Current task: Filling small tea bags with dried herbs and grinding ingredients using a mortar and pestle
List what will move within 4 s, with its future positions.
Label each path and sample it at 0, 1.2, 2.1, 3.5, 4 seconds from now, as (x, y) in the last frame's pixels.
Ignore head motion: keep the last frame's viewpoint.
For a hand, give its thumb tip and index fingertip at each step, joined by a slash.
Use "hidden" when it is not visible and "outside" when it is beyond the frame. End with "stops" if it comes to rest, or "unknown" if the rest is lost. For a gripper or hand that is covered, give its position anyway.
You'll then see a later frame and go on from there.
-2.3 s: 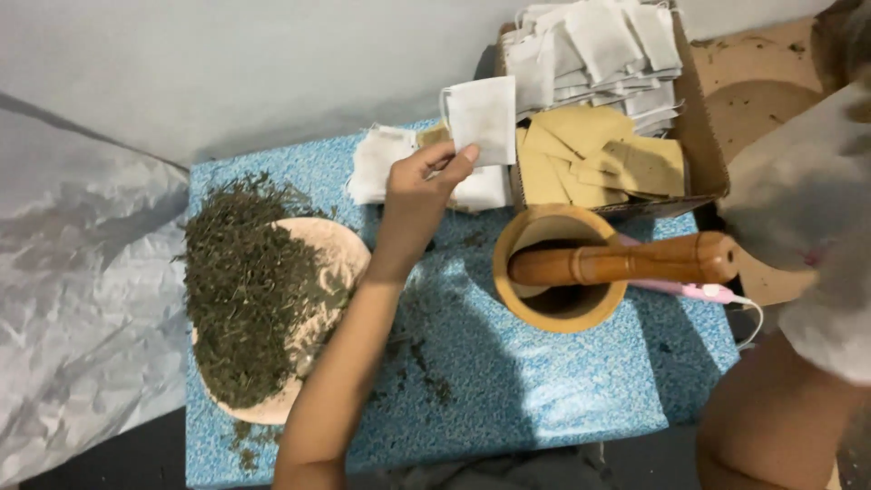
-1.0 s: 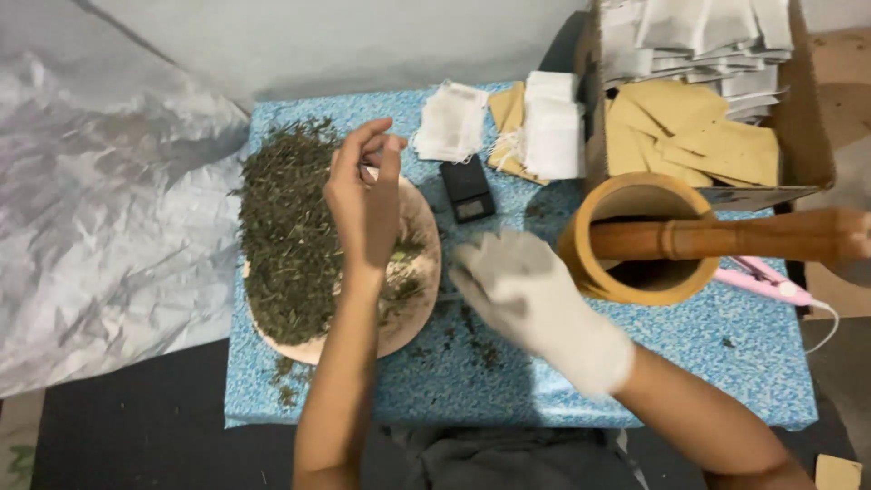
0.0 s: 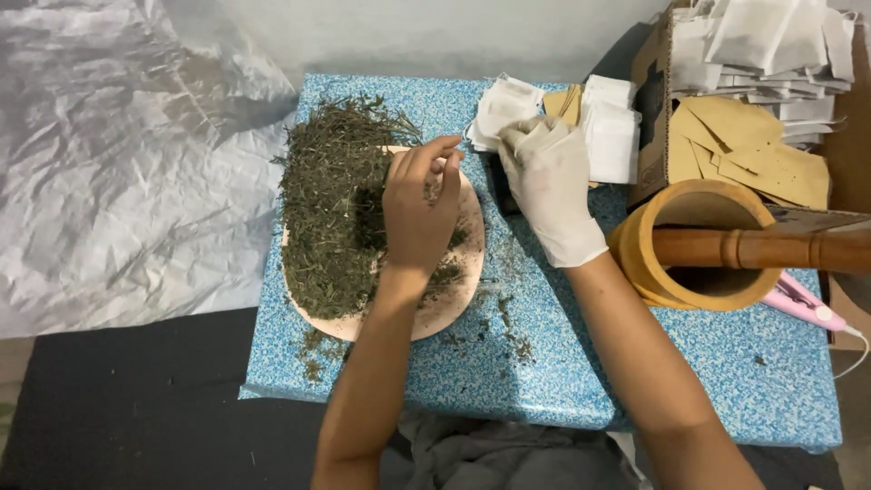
white tea bag: (509, 109) (491, 193) (481, 214) (370, 164) (373, 165)
clear plastic spoon: hidden hidden hidden (458, 188) (435, 210)
left hand: (457, 158)/(462, 138) (500, 203)/(492, 197) (499, 229)/(513, 199) (403, 139)/(388, 154) (406, 144)/(392, 158)
right hand: (499, 142)/(504, 139) (509, 201)/(507, 187) (504, 213)/(501, 212) (467, 193)/(487, 181) (459, 211)/(448, 205)

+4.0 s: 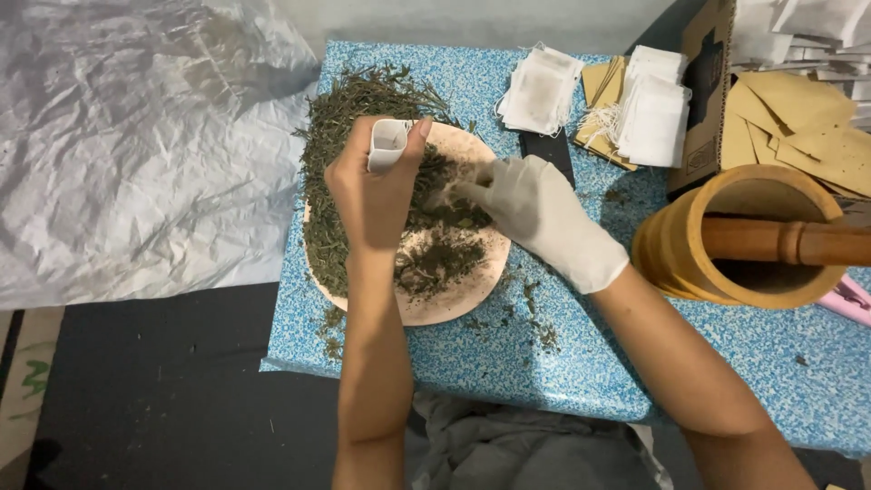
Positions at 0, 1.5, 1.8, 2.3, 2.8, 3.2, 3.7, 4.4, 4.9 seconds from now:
white tea bag: (388, 143) (415, 160) (454, 227) (457, 234) (407, 233) (397, 254) (391, 259) (398, 267) (445, 270)
clear plastic spoon: (452, 192) (497, 199) (515, 190) (517, 198) (500, 217) (435, 245) (450, 231) (483, 231) (496, 229)
left hand: (423, 120)/(409, 136) (456, 148)/(436, 160) (461, 242)/(457, 216) (467, 239)/(462, 224) (410, 239)/(411, 224) (404, 256)/(405, 238) (404, 258)/(404, 244) (411, 265)/(411, 252) (456, 270)/(450, 254)
right hand: (477, 193)/(466, 187) (515, 200)/(508, 204) (531, 205)/(531, 195) (527, 207)/(529, 203) (514, 204)/(514, 213) (472, 235)/(455, 237) (482, 229)/(463, 224) (502, 232)/(498, 238) (515, 198)/(528, 230)

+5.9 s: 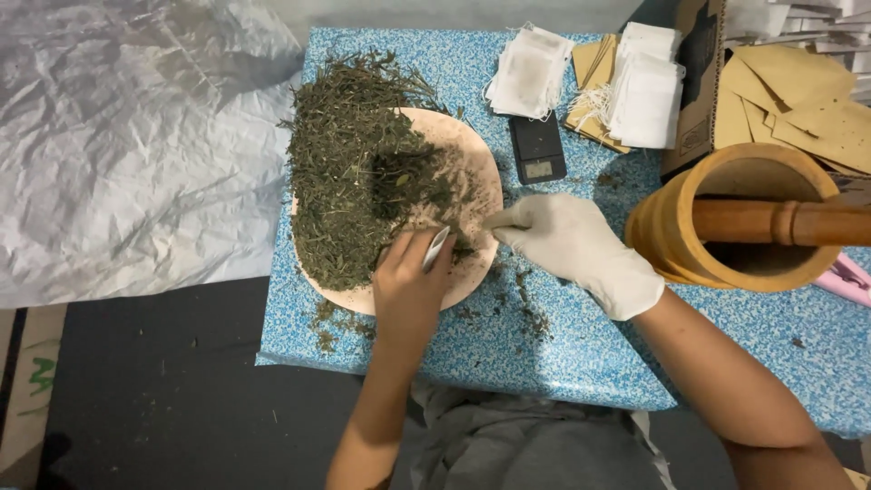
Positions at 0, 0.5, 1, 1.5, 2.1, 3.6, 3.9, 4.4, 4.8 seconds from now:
white tea bag: (435, 248) (424, 247) (434, 254) (448, 253) hidden (386, 272) (394, 277) (423, 278) (431, 266)
clear plastic spoon: (475, 226) (479, 224) (476, 240) (467, 237) hidden (434, 239) (463, 210) (465, 249) (461, 242)
left hand: (452, 241)/(448, 235) (436, 236)/(426, 232) (432, 252)/(434, 230) (450, 249)/(450, 226) (481, 241)/(465, 207) (411, 264)/(402, 260) (413, 273)/(410, 265) (431, 279)/(433, 259) (437, 265)/(438, 244)
right hand: (499, 235)/(492, 229) (521, 227)/(516, 212) (506, 239)/(502, 231) (510, 226)/(521, 231) (500, 240)/(499, 234) (468, 237)/(451, 234) (488, 202)/(500, 216) (501, 247)/(495, 239) (484, 230)/(483, 239)

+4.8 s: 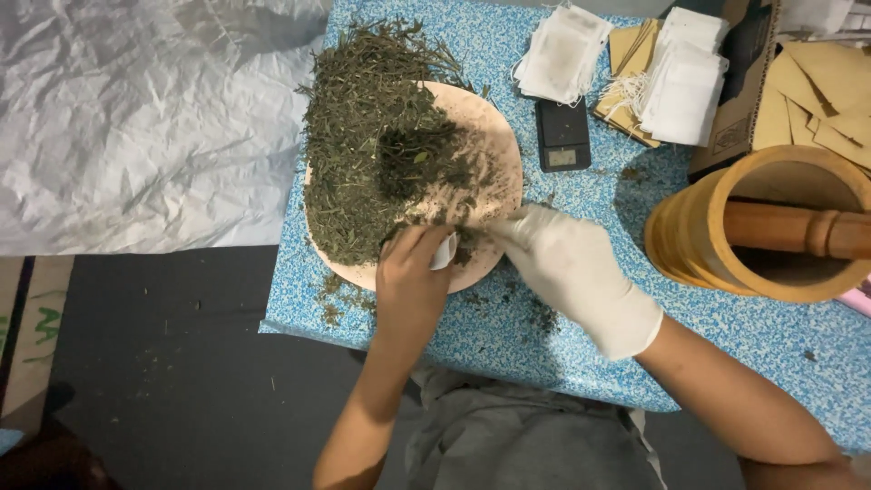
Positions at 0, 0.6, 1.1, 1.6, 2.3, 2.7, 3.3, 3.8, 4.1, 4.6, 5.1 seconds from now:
white tea bag: (444, 252) (441, 269) (432, 249) (439, 227) (465, 213) (482, 205) (453, 189) (567, 172) (630, 193) outside outside
clear plastic spoon: (476, 230) (463, 229) (469, 221) (493, 213) hidden hidden hidden hidden hidden hidden hidden
left hand: (450, 251)/(452, 230) (459, 261)/(449, 256) (448, 244)/(443, 235) (452, 231)/(439, 200) (510, 229)/(498, 202) (512, 209)/(495, 183) (440, 145)/(496, 126) (560, 193)/(571, 144) (591, 196)/(596, 179) outside outside
right hand: (502, 220)/(499, 228) (488, 208)/(473, 214) (500, 218)/(484, 215) (535, 207)/(517, 192) (550, 213)/(554, 215) (579, 178)/(585, 196) (497, 237)/(501, 199) (579, 210)/(588, 194) (640, 198)/(647, 189) outside outside

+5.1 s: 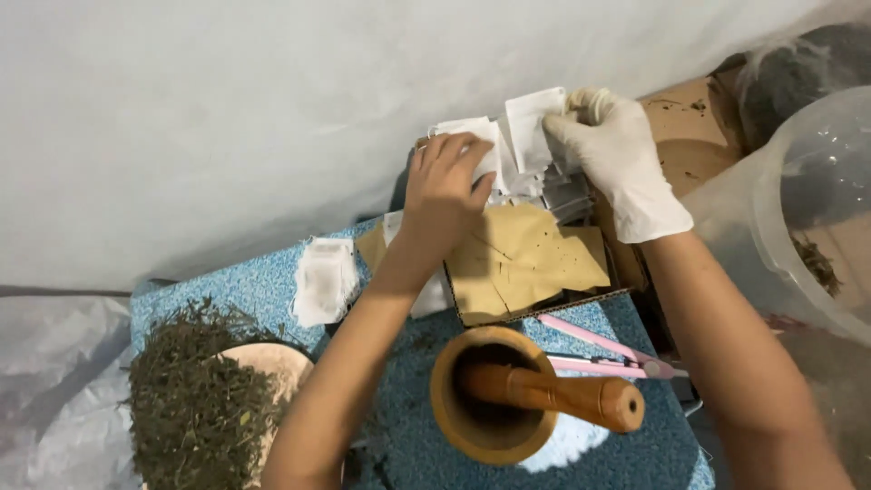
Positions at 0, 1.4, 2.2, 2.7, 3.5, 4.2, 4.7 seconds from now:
pile of dried green herbs: (201, 402) (201, 402) (222, 400) (230, 377) (228, 381) stops
left hand: (491, 176)/(490, 144) (402, 432)/(392, 383) outside outside outside outside outside
right hand: (552, 125)/(554, 113) outside/(355, 447) outside outside (305, 470)/(315, 435) outside/(248, 462) (221, 486)/(229, 475)

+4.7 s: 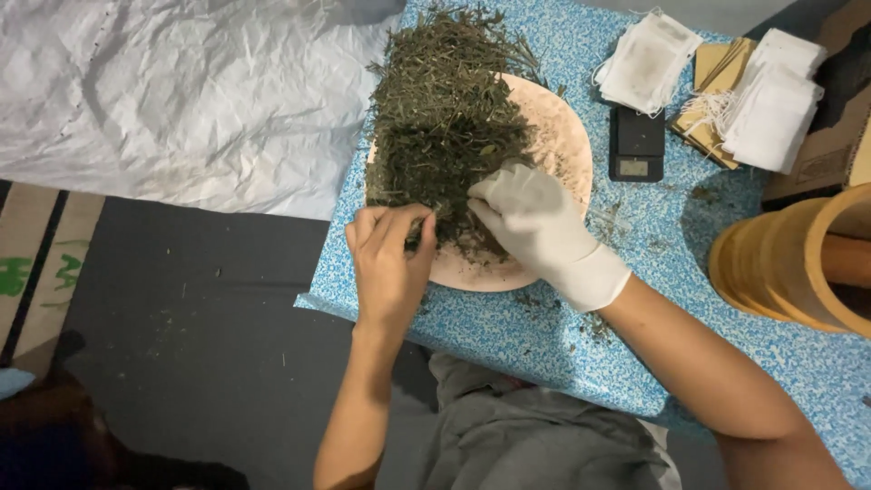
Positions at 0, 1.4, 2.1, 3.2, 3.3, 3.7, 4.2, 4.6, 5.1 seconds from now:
left hand: (431, 218)/(434, 216) (447, 100)/(444, 83) (404, 211)/(408, 193) (411, 231)/(405, 214) (412, 232)/(405, 215) (412, 233)/(405, 215) (410, 225)/(409, 210) stops
right hand: (469, 194)/(477, 191) (485, 143)/(478, 141) (476, 180)/(485, 165) (470, 198)/(462, 185) (475, 199)/(479, 187) (483, 123)/(497, 142) (477, 208)/(499, 179) (471, 173)/(495, 156) (454, 195)/(464, 182)

